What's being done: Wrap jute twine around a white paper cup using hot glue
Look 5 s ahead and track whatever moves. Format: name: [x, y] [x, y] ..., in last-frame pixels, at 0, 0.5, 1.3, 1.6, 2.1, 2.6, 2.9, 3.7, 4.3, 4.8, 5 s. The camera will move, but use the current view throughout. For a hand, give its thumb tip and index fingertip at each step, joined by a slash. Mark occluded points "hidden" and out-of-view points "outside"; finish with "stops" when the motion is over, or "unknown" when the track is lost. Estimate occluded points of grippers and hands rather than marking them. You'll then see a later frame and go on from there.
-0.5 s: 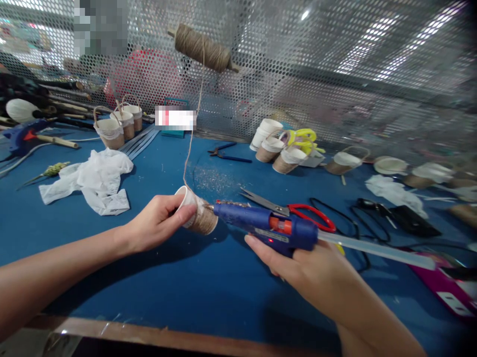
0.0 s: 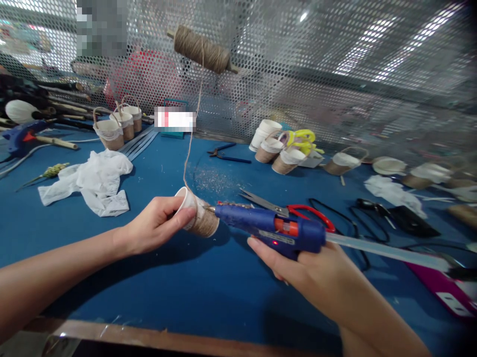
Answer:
blue hot glue gun: [274, 229] [275, 235] [275, 237] [272, 237] [271, 236] [266, 242] [268, 241] [281, 230] [281, 231] [283, 236] [284, 235]
left hand: [196, 210]/[199, 223] [195, 208]/[198, 223] [194, 207]/[200, 219] [194, 206]/[202, 216] [194, 205]/[202, 214] [194, 203]/[204, 213] [193, 205]/[202, 215] [194, 216]/[192, 232] [193, 213]/[190, 230] [193, 213]/[195, 229] [192, 212]/[196, 228]
right hand: [260, 245]/[249, 247] [269, 249]/[243, 247] [279, 250]/[243, 251] [279, 249]/[244, 250] [282, 248]/[244, 250] [264, 256]/[243, 254] [268, 250]/[242, 255] [261, 242]/[250, 250] [281, 248]/[252, 254] [286, 251]/[253, 257] [284, 251]/[254, 257]

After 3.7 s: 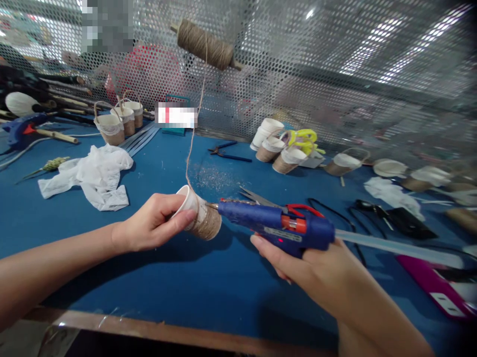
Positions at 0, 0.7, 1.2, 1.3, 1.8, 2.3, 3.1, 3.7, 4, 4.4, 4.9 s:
blue hot glue gun: [280, 226] [280, 227] [282, 232] [283, 231] [280, 228] [279, 231] [277, 235] [275, 169] [262, 169] hidden hidden
jute twine strand: [192, 143] [192, 143] [192, 143] [192, 143] [192, 143] [192, 143] [192, 143] [192, 143] [192, 143] [192, 143] [225, 139]
left hand: [194, 211]/[191, 227] [193, 208]/[190, 225] [193, 208]/[195, 224] [192, 207]/[196, 223] [192, 208]/[190, 225] [192, 209]/[195, 222] [195, 205]/[200, 217] [192, 205]/[193, 216] [192, 206]/[193, 218] [195, 213]/[196, 227] [196, 205]/[202, 214]
right hand: [260, 238]/[249, 246] [280, 244]/[251, 249] [284, 247]/[251, 252] [283, 246]/[252, 253] [274, 247]/[247, 248] [282, 249]/[248, 247] [256, 249]/[255, 257] [263, 172]/[269, 181] [257, 171]/[257, 171] [224, 162]/[215, 179] [225, 165]/[219, 171]

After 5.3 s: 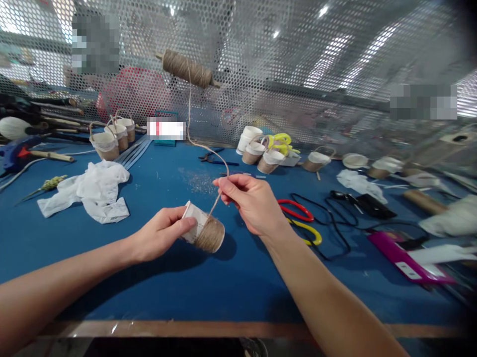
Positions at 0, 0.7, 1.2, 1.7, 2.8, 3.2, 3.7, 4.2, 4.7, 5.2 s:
twine-wrapped white paper cup: [203, 228] [206, 232] [207, 230] [192, 208] [192, 208] [191, 208] [192, 204] [198, 211] [193, 218] [192, 217]
jute twine strand: [216, 155] [205, 162] [201, 165] [183, 153] stops
left hand: [197, 218]/[207, 226] [196, 225]/[207, 239] [197, 225]/[210, 235] [189, 197]/[196, 199] [193, 212]/[195, 202] [193, 211]/[195, 204] [187, 191]/[194, 194] [195, 208]/[200, 208] [194, 207]/[194, 216] [192, 208]/[192, 217]
right hand: [216, 180]/[217, 186] [207, 191]/[209, 200] [203, 196]/[205, 206] [203, 199]/[202, 191] [198, 210]/[200, 197] [197, 210]/[200, 198] [200, 218]/[203, 194] [209, 222]/[210, 201] [229, 188]/[228, 182] [246, 181]/[248, 179]

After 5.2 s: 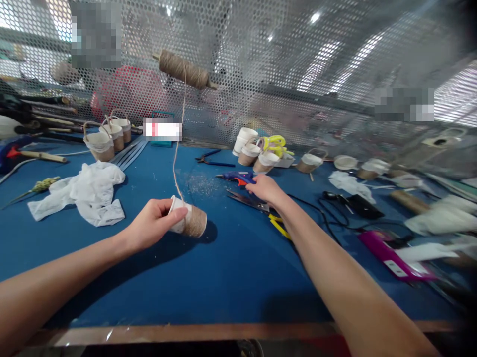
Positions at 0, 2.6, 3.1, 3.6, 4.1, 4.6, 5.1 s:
blue hot glue gun: [243, 179] hidden hidden [243, 224] [243, 226] [249, 218] [250, 226]

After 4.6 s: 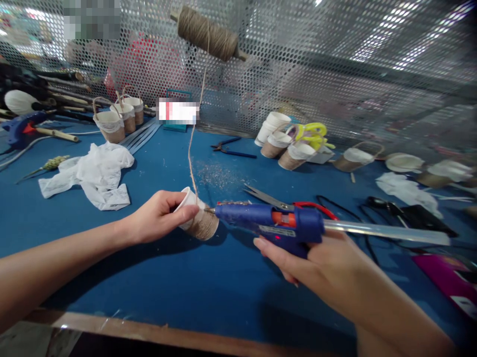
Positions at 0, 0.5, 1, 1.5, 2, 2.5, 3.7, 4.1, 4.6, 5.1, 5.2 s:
blue hot glue gun: [274, 222] [274, 233] [279, 233] [280, 230] [278, 234] [284, 231] hidden [283, 221] [288, 174] [264, 173] [272, 181]
left hand: [199, 207]/[203, 220] [199, 209]/[205, 218] [200, 209]/[206, 220] [201, 209]/[204, 223] [200, 208]/[207, 219] [200, 209]/[206, 219] [200, 204]/[208, 214] [198, 209]/[199, 226] [200, 211]/[199, 225] [200, 216]/[198, 232] [200, 218]/[198, 233]
right hand: [258, 236]/[263, 247] [263, 245]/[282, 276] [265, 246]/[289, 281] [266, 242]/[267, 258] [268, 242]/[264, 260] [266, 245]/[301, 294] unknown

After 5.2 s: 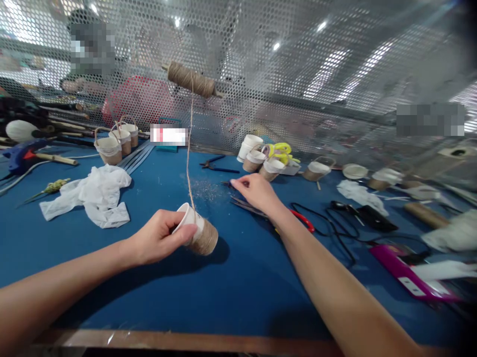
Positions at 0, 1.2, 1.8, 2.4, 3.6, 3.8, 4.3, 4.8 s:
twine-wrapped white paper cup: [197, 231] [204, 237] [205, 236] [203, 237] [191, 218] stops
blue hot glue gun: [235, 184] [235, 184] [235, 184] [235, 184] [235, 184] [239, 185] [247, 187] [254, 200]
jute twine strand: [188, 160] [213, 164] [210, 166] [206, 166] [189, 158] stops
left hand: [195, 226]/[194, 241] [204, 227]/[204, 238] [199, 232]/[200, 243] [201, 226]/[204, 235] [196, 222]/[197, 213] stops
right hand: [226, 181]/[228, 190] [208, 204]/[211, 208] [204, 209]/[206, 214] [200, 210]/[204, 216] [197, 236]/[197, 209] [222, 198]/[223, 189] [245, 190]/[247, 188] [242, 214]/[243, 219]

